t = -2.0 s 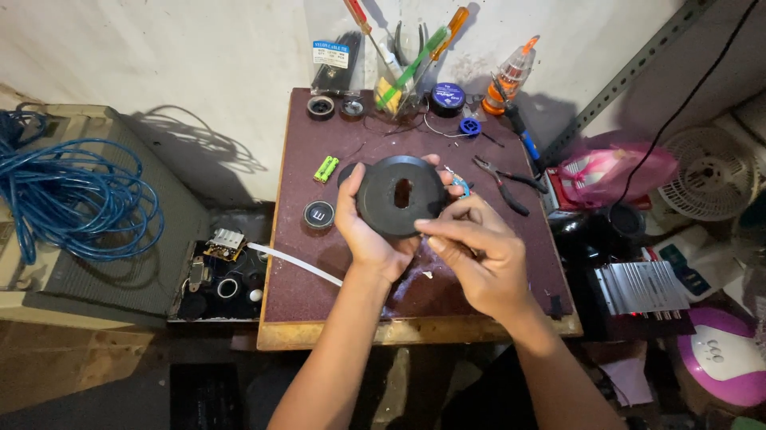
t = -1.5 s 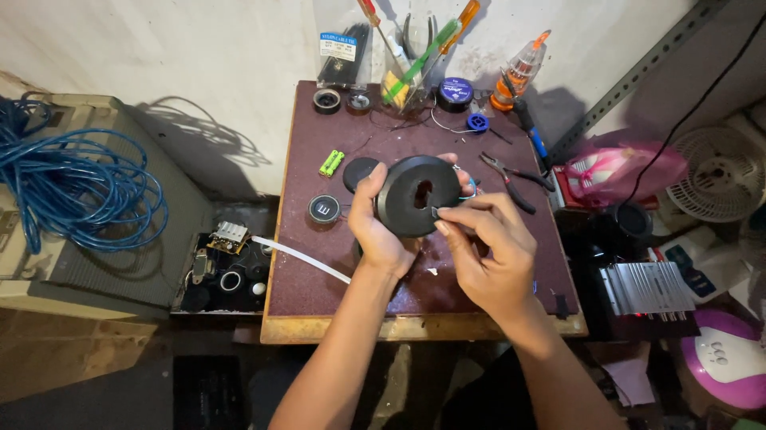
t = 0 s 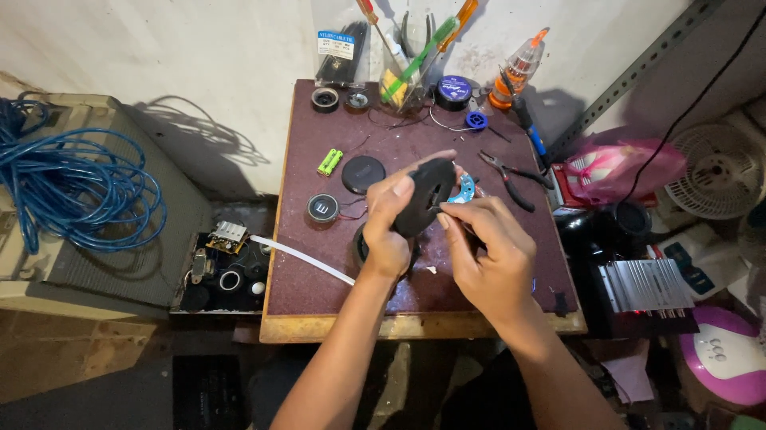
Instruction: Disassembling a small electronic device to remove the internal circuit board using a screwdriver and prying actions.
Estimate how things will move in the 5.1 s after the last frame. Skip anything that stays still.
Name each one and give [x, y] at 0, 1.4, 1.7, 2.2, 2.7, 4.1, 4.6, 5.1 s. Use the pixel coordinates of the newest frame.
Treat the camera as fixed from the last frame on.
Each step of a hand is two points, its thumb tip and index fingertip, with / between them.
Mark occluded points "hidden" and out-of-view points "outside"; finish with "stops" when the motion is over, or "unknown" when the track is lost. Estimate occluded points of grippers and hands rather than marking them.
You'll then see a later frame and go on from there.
black round plastic cover with oval hole: [425, 197] [443, 202] [444, 202] [442, 199] [405, 188] [431, 196] [422, 196] [425, 202]
thin metal blade tool: [440, 210] [464, 254] [468, 264] [476, 283] hidden [445, 257] [470, 212] [466, 212]
left hand: [411, 187]/[453, 154] [438, 197]/[467, 160] [435, 200]/[466, 161] [432, 197]/[465, 152] [357, 164]/[437, 143] [393, 177]/[454, 150] [378, 163]/[460, 151] [388, 162]/[454, 164]
right hand: [446, 209]/[441, 207] [451, 225]/[443, 226] [451, 223]/[445, 224] [450, 224]/[443, 230] [446, 239]/[443, 235] [434, 235]/[431, 230] [474, 214]/[476, 209] [467, 213]/[473, 210]

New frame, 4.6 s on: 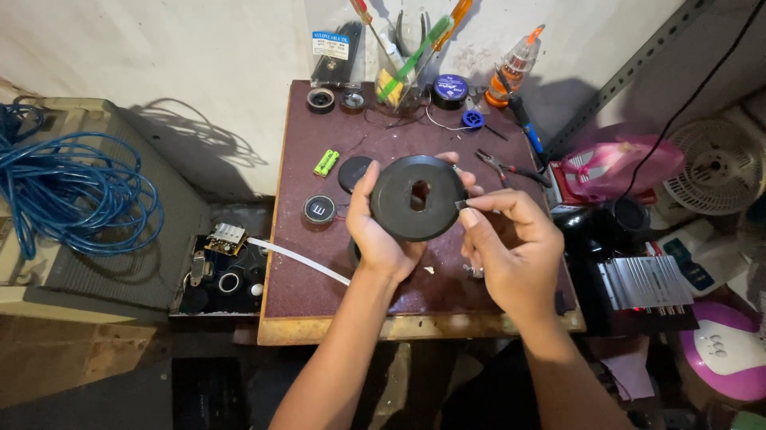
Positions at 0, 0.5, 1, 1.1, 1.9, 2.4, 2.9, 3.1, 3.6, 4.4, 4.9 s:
black round plastic cover with oval hole: [418, 197] [421, 203] [428, 207] [431, 205] [430, 186] [408, 182] [410, 182] [405, 181] [410, 183] [424, 191] [426, 194]
thin metal blade tool: [466, 213] [461, 213] [466, 213] [466, 212] hidden hidden hidden [482, 194] [482, 196] [447, 205] [447, 207]
left hand: [373, 165]/[455, 152] [383, 163]/[449, 165] [394, 163]/[465, 165] [400, 159]/[457, 165] [386, 173]/[432, 137] [348, 163]/[426, 138] [360, 166]/[436, 144] [353, 164]/[433, 142] [357, 163]/[440, 148] [388, 166]/[426, 153] [378, 166]/[419, 158]
right hand: [470, 214]/[471, 209] [462, 214]/[468, 211] [463, 216]/[469, 210] [462, 213]/[471, 209] [456, 209]/[463, 202] [453, 216]/[456, 203] [472, 200]/[477, 207] [479, 195]/[481, 205] [491, 192]/[483, 197] [453, 207]/[450, 203] [457, 205]/[453, 206]

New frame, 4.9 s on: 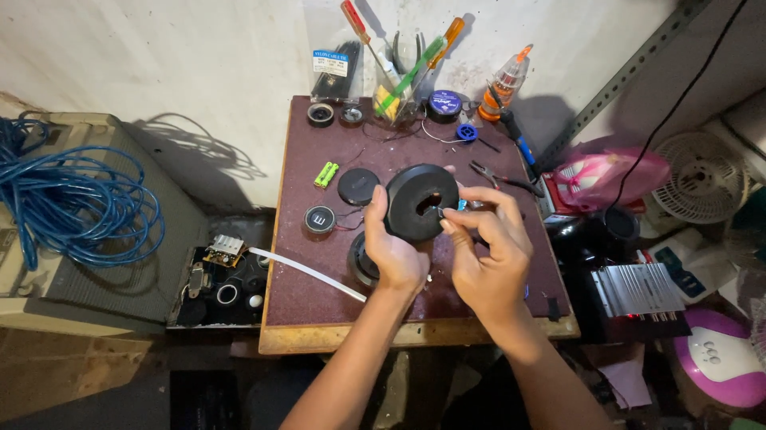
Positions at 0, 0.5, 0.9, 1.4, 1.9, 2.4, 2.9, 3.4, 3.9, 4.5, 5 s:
left hand: [377, 176]/[416, 169] [380, 177]/[415, 169] [383, 180]/[411, 171] [384, 181]/[412, 173] [368, 180]/[410, 170] [381, 179]/[417, 172] [374, 177]/[410, 170] [374, 174]/[418, 175] [379, 166]/[425, 175] [380, 161]/[425, 172] [381, 168]/[426, 175]

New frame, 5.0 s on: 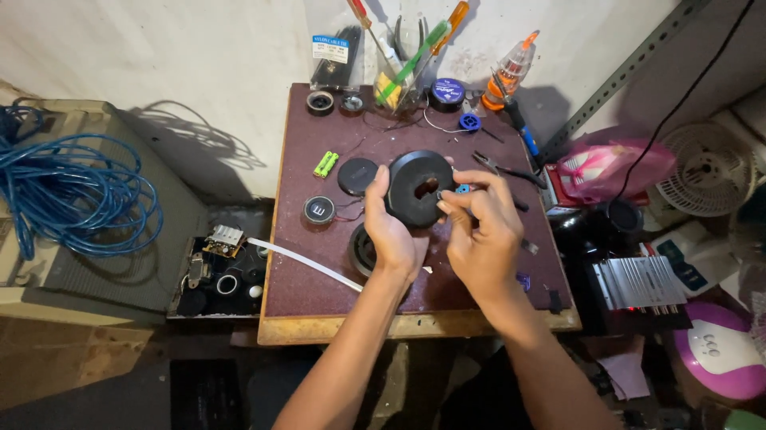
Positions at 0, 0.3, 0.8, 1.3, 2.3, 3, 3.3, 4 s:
thin metal blade tool: [442, 198] [449, 207] [460, 222] [472, 236] [496, 219] [469, 213] [473, 215] [471, 220]
right hand: [450, 193]/[448, 197] [442, 195]/[442, 193] [449, 194]/[446, 187] [465, 201]/[458, 191] [501, 205]/[470, 200] [460, 207]/[460, 201] [457, 204]/[459, 203] [454, 201]/[454, 203]

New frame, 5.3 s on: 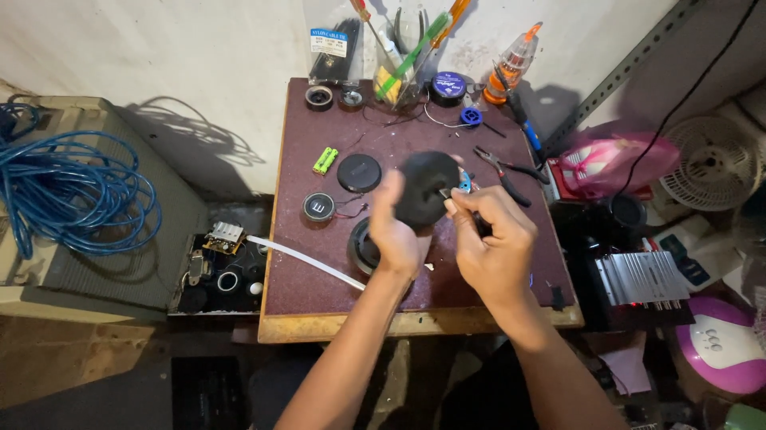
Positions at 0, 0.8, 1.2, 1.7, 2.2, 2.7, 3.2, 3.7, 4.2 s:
black round plastic cover with oval hole: [426, 189] [428, 186] [462, 170] [459, 177] [478, 172] [487, 175] [455, 189] [448, 186] [449, 186]
thin metal blade tool: [473, 217] [499, 211] [537, 202] [522, 219] [552, 208] [567, 197] [529, 208] [518, 218] [520, 214]
left hand: [398, 170]/[424, 147] [379, 164]/[414, 159] [449, 175]/[447, 163] [459, 189]/[466, 188] [453, 193]/[459, 196] [517, 289]/[496, 281] [453, 181]/[441, 149] [442, 183]/[443, 141] [452, 176]/[446, 142]
right hand: [454, 198]/[452, 199] [464, 197]/[461, 194] [489, 189]/[494, 192] [471, 197]/[485, 197] [507, 184]/[506, 191] [526, 187]/[523, 196] [491, 196]/[486, 198] [478, 195]/[477, 193] [480, 195]/[477, 194]

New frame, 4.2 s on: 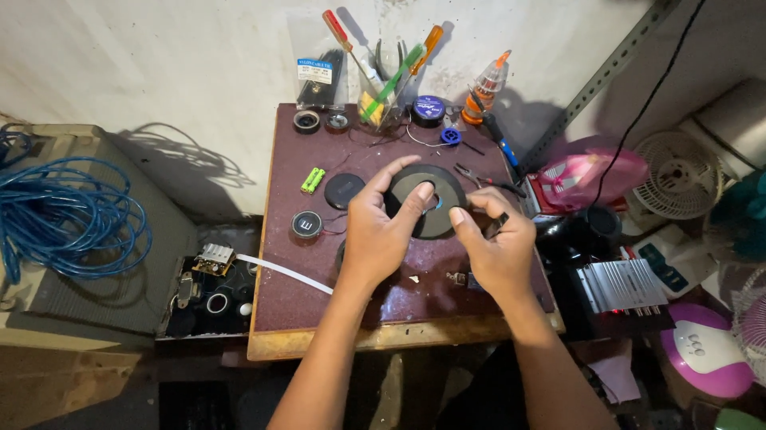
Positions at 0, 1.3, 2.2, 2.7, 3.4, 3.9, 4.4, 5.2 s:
black round plastic cover with oval hole: [427, 201] [405, 202] [412, 207] [416, 211] [415, 213] [416, 211] [420, 213] [414, 209]
thin metal blade tool: [494, 226] [476, 240] [448, 208] [458, 215] [453, 218] [442, 206] [453, 206] [449, 206]
left hand: [428, 192]/[422, 160] [339, 191]/[391, 134] [369, 177]/[418, 158] [381, 180]/[432, 162] [384, 184]/[431, 163] [386, 183]/[431, 162] [395, 187]/[432, 164] [380, 182]/[428, 164]
right hand: [457, 208]/[455, 208] [436, 222]/[428, 217] [451, 204]/[453, 201] [445, 204]/[450, 206] [444, 203]/[444, 206] [440, 200]/[445, 205] [440, 201]/[451, 205] [442, 202]/[452, 203]

